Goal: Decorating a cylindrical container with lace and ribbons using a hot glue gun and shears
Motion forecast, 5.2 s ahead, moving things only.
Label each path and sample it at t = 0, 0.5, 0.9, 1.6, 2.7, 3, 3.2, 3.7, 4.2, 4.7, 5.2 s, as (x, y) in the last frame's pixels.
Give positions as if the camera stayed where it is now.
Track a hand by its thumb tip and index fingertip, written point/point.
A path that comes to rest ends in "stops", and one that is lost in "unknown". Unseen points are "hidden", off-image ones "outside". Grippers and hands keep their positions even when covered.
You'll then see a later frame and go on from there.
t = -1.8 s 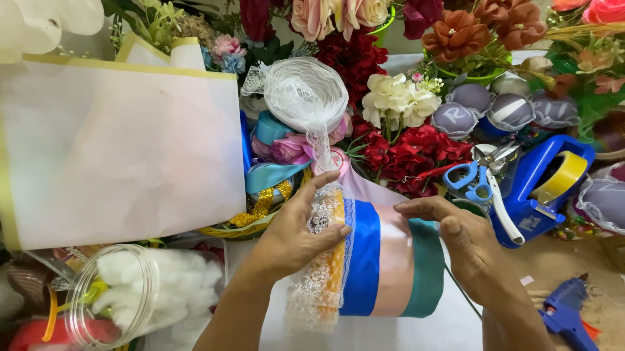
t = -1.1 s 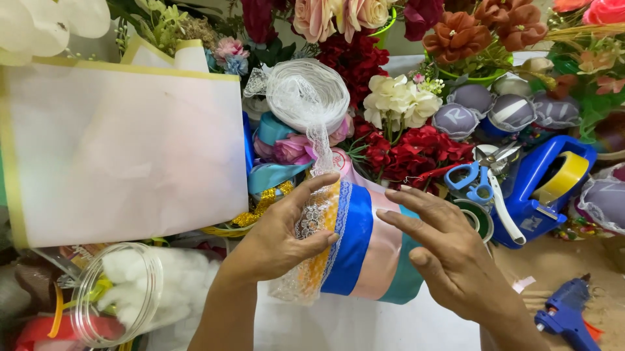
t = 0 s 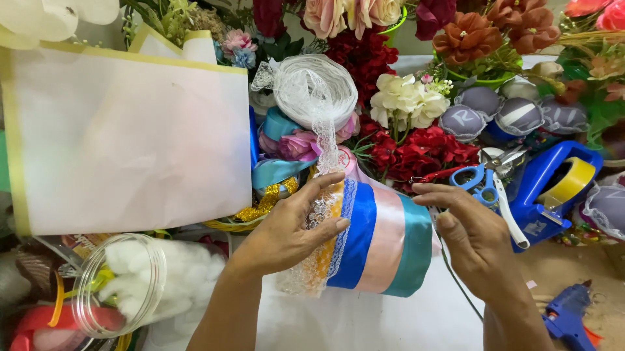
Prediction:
blue-handled scissors: (483, 177) (483, 177) (484, 175) (475, 175) (473, 176) (474, 176) (474, 176) (470, 174) (518, 199) (441, 291) (433, 304)
left hand: (347, 220)/(346, 175) (340, 252)/(354, 205) (338, 243)/(349, 200) (338, 230)/(338, 175) (329, 220)/(337, 178) (354, 231)/(358, 209) (361, 231)/(364, 211) (349, 228)/(354, 203) (347, 220)/(348, 197) (455, 313)/(462, 286) (447, 336)/(468, 327)
right hand: (441, 215)/(416, 202) (588, 198)/(562, 186) (480, 178)/(492, 179) (478, 186)/(493, 151) (481, 191)/(492, 175) (425, 224)/(422, 198) (466, 212)/(456, 190) (464, 188)/(481, 169) (563, 237)/(558, 222) outside (442, 350)/(444, 285)

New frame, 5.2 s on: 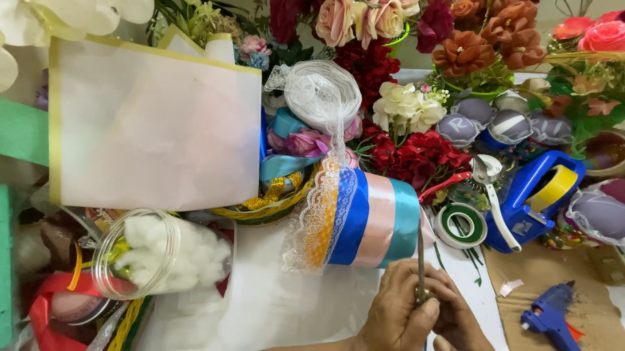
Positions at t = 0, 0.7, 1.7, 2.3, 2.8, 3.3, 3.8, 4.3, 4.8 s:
blue-handled scissors: (422, 283) (435, 298) (426, 254) (422, 251) (415, 242) (455, 215) (472, 178) (471, 185) (457, 180)
left hand: (432, 300)/(451, 295) (442, 344)/(443, 300) (336, 196)/(336, 168) (352, 208)/(336, 173) (352, 215)/(336, 176) (353, 215)/(336, 175) (330, 199)/(309, 147) (327, 199)/(323, 151) (328, 195)/(328, 152)
right hand: (431, 334)/(434, 276) (438, 333)/(428, 316) (424, 261)/(435, 270) (422, 261)/(432, 272) (416, 251)/(429, 264) (459, 227)/(464, 239) (486, 192)/(493, 166) (493, 196)/(496, 178) (502, 175)/(497, 167)

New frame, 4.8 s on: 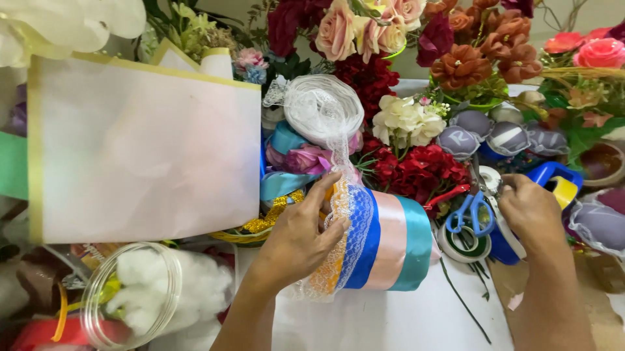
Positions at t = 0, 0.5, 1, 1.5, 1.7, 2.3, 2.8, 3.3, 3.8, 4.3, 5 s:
red and white pruning shears: (488, 191) (484, 189) (485, 189) (486, 184) (481, 191) (465, 161) (283, 172) (245, 172) (225, 179) (233, 175) (257, 170)
left hand: (345, 220)/(341, 173) (345, 221)/(342, 175) (347, 221)/(342, 176) (345, 220)/(338, 174) (343, 221)/(337, 175) (373, 234)/(365, 174) (304, 177)/(325, 154) (253, 171)/(303, 180) (247, 175)/(276, 161) (249, 183)/(285, 170) (252, 196)/(300, 181)
right hand: (510, 189)/(503, 180) (499, 220)/(498, 218) (492, 213)/(498, 193) (498, 195)/(516, 178) (505, 171)/(518, 172) (513, 188)/(505, 162) (332, 155)/(309, 164) (352, 227)/(336, 167) (302, 266)/(314, 211) (321, 263)/(318, 234) (314, 253)/(310, 226)

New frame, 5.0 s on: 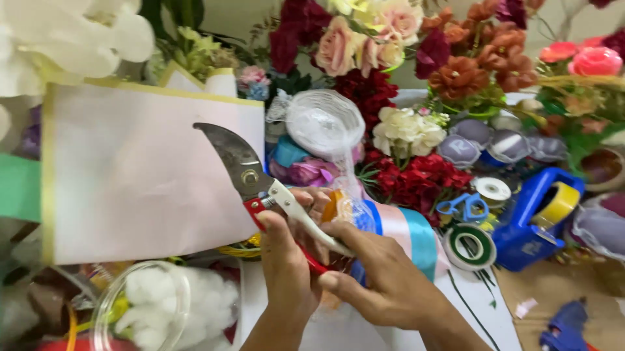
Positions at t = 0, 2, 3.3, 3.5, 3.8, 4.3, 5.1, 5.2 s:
ribbon-wrapped cylindrical container with lace: (379, 249) (374, 254) (375, 241) (375, 242) (377, 242) (379, 240) (392, 260) (392, 259)
left hand: (261, 220)/(306, 203) (349, 238)/(329, 239) (351, 283)/(337, 235) (345, 275)/(337, 229) (348, 278)/(341, 231) (352, 257)/(347, 229) (367, 248)/(372, 237) (365, 243)/(369, 232)
right hand: (321, 276)/(317, 246) (560, 210)/(551, 189) (375, 215)/(370, 196) (375, 216)/(371, 195) (377, 214)/(372, 194) (380, 213)/(375, 192) (483, 294)/(477, 269) (467, 297)/(461, 275)

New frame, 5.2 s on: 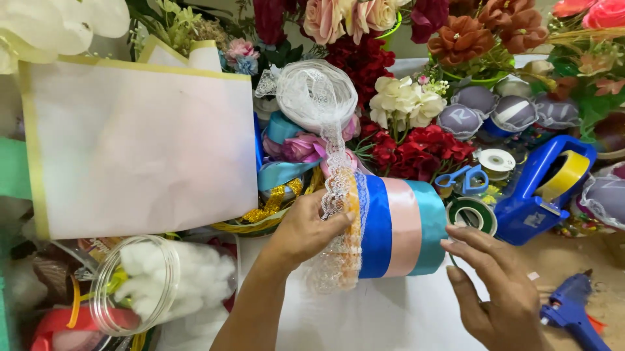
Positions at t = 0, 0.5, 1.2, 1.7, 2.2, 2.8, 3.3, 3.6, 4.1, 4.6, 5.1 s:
ribbon-wrapped cylindrical container with lace: (381, 227) (379, 220) (371, 217) (368, 217) stops
thin green floral stem: (454, 263) (456, 262) (496, 269) (462, 267) (357, 263) (376, 266) (359, 275) (376, 272) (354, 277) (352, 285) (354, 289)
left hand: (352, 211)/(358, 201) (349, 196)/(324, 153) (347, 185)/(356, 166) (345, 197)/(352, 164) (341, 195)/(349, 162) (334, 208)/(348, 163) (333, 207)/(348, 162) stops
right hand: (456, 263)/(451, 241) (456, 276)/(468, 275) (520, 288)/(508, 297) (478, 253)/(468, 255) (368, 285)/(351, 261) (383, 279)/(368, 254) (362, 271)/(347, 247) (378, 266)/(365, 239) (361, 279)/(347, 255) (356, 277)/(343, 258) (361, 288)/(344, 268)

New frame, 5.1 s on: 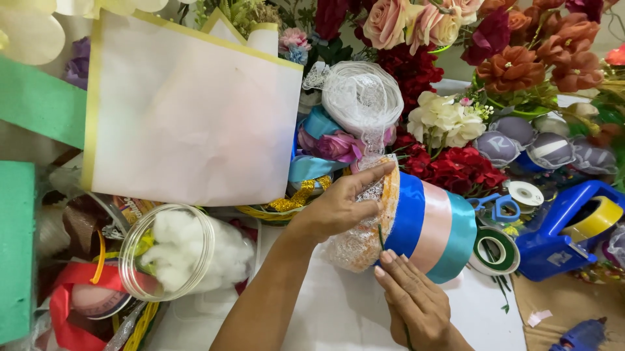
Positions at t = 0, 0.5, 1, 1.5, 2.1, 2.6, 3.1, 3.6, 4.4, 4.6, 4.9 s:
ribbon-wrapped cylindrical container with lace: (408, 222) (409, 223) (413, 227) (418, 222) (416, 235) (413, 230) (411, 228) (410, 227) stops
thin green floral stem: (396, 292) (387, 298) (433, 289) (434, 270) (476, 251) (470, 242) (455, 239) (461, 240) (450, 249) (465, 249) (450, 257)
left hand: (379, 204)/(395, 163) (377, 204)/(395, 163) (373, 182)/(365, 152) (382, 270)/(373, 244) (402, 230)/(399, 223) (393, 207)/(383, 220) (392, 205)/(376, 219) (390, 202)/(375, 218) (388, 199)/(353, 210) (381, 210)/(355, 223) (385, 211)/(365, 221)
right hand: (395, 294)/(380, 271) (387, 306)/(375, 288) (429, 301)/(417, 276) (425, 262)/(415, 240) (450, 221)/(432, 199) (438, 207)/(421, 187) (430, 209)/(412, 192) (435, 212)/(416, 195) (424, 219)/(408, 202) (439, 221)/(421, 203) (425, 226)/(408, 208)

